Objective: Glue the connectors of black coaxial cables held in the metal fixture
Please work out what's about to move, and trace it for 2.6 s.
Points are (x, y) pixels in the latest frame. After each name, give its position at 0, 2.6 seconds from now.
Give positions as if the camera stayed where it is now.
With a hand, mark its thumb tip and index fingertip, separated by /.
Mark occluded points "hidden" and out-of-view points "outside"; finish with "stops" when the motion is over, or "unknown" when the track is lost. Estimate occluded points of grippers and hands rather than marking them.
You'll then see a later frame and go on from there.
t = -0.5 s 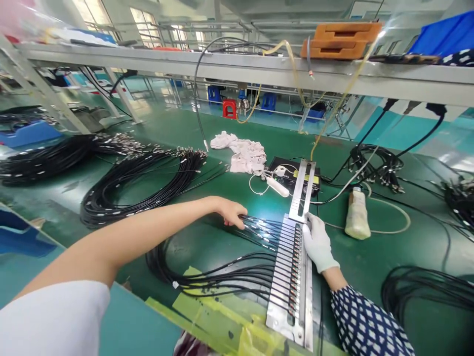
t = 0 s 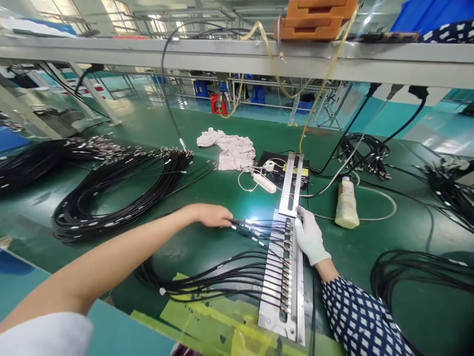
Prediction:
bundle of black coaxial cables: (194, 272) (188, 227)
left hand: (236, 228)/(224, 228) (223, 236)/(230, 215)

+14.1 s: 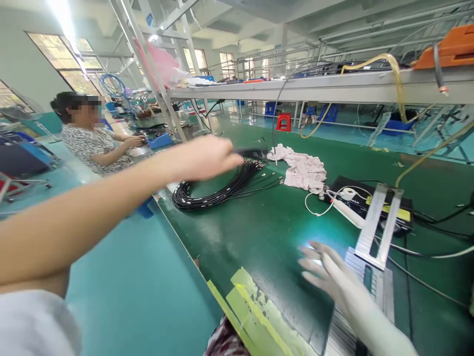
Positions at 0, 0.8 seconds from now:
bundle of black coaxial cables: (215, 170) (293, 284)
right hand: (317, 245)/(298, 244) (313, 232)/(300, 223)

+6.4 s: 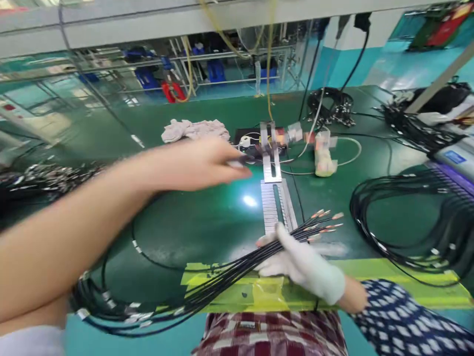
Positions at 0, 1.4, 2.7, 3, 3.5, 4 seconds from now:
bundle of black coaxial cables: (156, 307) (209, 239) (219, 233) (218, 235) (215, 237) (225, 222)
left hand: (256, 191)/(238, 193) (257, 215)/(258, 214) (262, 190)/(266, 193) (257, 193)/(265, 194) (257, 196)/(259, 195) (256, 194)/(260, 195)
right hand: (272, 221)/(252, 247) (294, 189)/(289, 184) (290, 189)/(286, 183) (289, 190)/(286, 185) (290, 190)/(286, 184) (285, 190)/(284, 197)

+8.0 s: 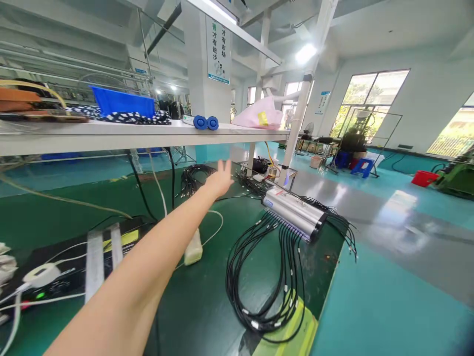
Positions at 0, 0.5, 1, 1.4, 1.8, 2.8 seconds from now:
left hand: (243, 190)/(244, 182) outside outside unknown

